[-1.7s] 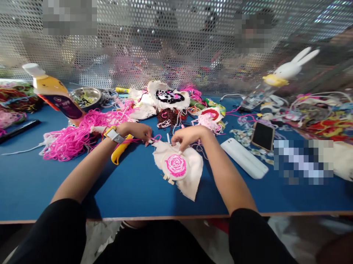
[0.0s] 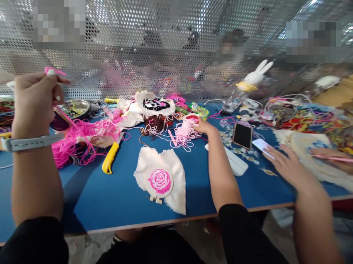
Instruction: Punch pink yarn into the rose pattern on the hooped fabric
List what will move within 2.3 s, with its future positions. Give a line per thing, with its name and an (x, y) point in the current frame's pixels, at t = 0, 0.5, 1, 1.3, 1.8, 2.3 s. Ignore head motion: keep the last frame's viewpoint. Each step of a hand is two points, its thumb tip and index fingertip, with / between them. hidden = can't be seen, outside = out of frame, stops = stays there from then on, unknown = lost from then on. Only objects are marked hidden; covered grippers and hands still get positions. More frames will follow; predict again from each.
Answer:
hot pink yarn bundle: (72, 145) (87, 138) (87, 136) (87, 135) (88, 136) (37, 152)
thin wire threader: hidden hidden (195, 101) (191, 96) (187, 95) (153, 114)
left hand: (58, 77)/(70, 81) (87, 87)/(94, 95) (84, 83)/(92, 93) (87, 88)/(87, 101) (101, 90)/(106, 100) (134, 103)/(129, 120)
right hand: (262, 159)/(257, 155) (178, 119)/(174, 114) (187, 111)/(187, 109) (186, 112)/(185, 109) (189, 98)/(187, 100) (157, 121)/(152, 120)

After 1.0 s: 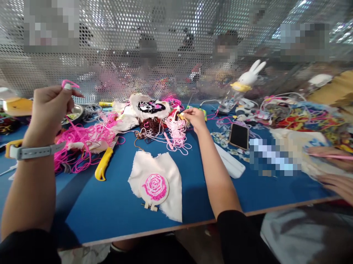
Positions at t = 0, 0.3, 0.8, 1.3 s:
hot pink yarn bundle: (76, 144) (75, 143) (76, 145) (11, 167)
thin wire threader: (189, 103) (185, 99) (179, 98) (143, 119)
left hand: (71, 89)/(81, 98) (75, 94)/(75, 108) (88, 96)/(95, 106) (120, 109)/(118, 127)
right hand: (182, 113)/(182, 112) (181, 115)/(180, 111) (182, 101)/(180, 103) (147, 127)/(144, 125)

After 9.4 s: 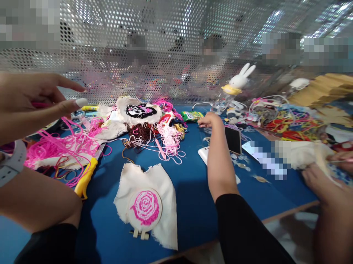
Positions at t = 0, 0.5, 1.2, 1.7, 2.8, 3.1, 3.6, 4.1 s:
hooped fabric with pink rose: (146, 207) (146, 207) (146, 207) (146, 207) outside (148, 202) (151, 196) (151, 196)
hot pink yarn bundle: hidden (61, 152) (5, 185) (5, 185) (5, 185) (5, 185) (15, 175) outside
pale pink yarn bundle: (170, 136) (169, 137) (197, 93) (203, 92) (183, 122) stops
dark brown yarn bundle: (142, 134) (142, 134) (138, 120) (133, 118) (133, 129) stops
right hand: (200, 126)/(201, 126) (173, 134)/(171, 121) (216, 89)/(217, 80) (220, 92)/(224, 84) outside (176, 180)/(170, 179) (174, 170)/(173, 167) (168, 175)/(168, 173)

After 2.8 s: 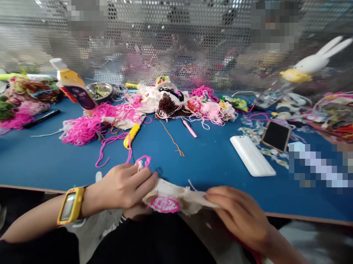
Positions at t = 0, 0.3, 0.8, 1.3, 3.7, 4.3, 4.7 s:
hooped fabric with pink rose: (165, 202) (177, 164) (181, 159) stops
hot pink yarn bundle: (84, 129) (84, 129) (91, 122) (88, 130) (88, 137) (94, 134) (94, 133)
thin wire threader: hidden hidden hidden hidden (259, 85) (202, 80) (201, 88)
left hand: (151, 184)/(158, 185) (143, 145)/(148, 132) (100, 110)/(95, 107) (94, 117)/(99, 103) (206, 89)/(196, 97) (188, 80)/(207, 70) (190, 91)/(196, 87)
right hand: (216, 208)/(210, 199) (207, 151)/(201, 150) (204, 146)/(202, 144) (198, 148)/(197, 148) (222, 55)/(197, 69) (330, 136)/(301, 135) (201, 85)/(203, 92)

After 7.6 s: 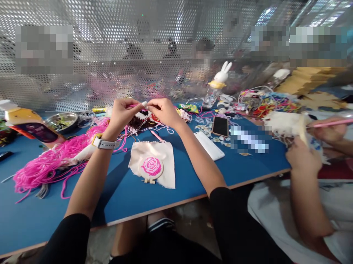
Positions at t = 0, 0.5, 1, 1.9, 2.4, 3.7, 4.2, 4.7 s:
hot pink yarn bundle: (47, 166) (43, 166) (41, 165) (42, 166) (43, 168) (45, 167) (64, 158) (79, 137)
pink punch needle: (157, 136) (157, 136) (157, 136) (157, 136) (157, 136) (159, 137) (171, 93) (165, 81)
right hand: (143, 105)/(146, 112) (147, 101)/(150, 101) (149, 97)/(149, 101) (150, 98)/(148, 102) (154, 106)/(150, 109) (147, 131)/(149, 131) (168, 96)/(170, 94) (167, 78)/(164, 79)

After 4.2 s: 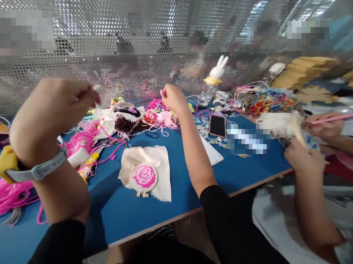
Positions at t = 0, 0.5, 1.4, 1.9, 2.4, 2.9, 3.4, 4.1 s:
hot pink yarn bundle: (17, 192) (37, 163) (23, 179) (13, 187) (8, 185) outside outside outside
pink punch needle: (163, 93) (155, 78) (156, 83) (158, 84) (152, 82) (161, 82) stops
left hand: (92, 94)/(97, 106) (110, 55)/(124, 70) (102, 59)/(117, 70) (106, 62)/(122, 70) (118, 66)/(131, 74) (104, 62)/(120, 71) (104, 63)/(121, 71) (108, 66)/(123, 73)
right hand: (160, 96)/(162, 94) (157, 76)/(154, 78) (162, 83)/(159, 84) (162, 85)/(161, 85) (158, 81)/(156, 84) (167, 83)/(165, 83) stops

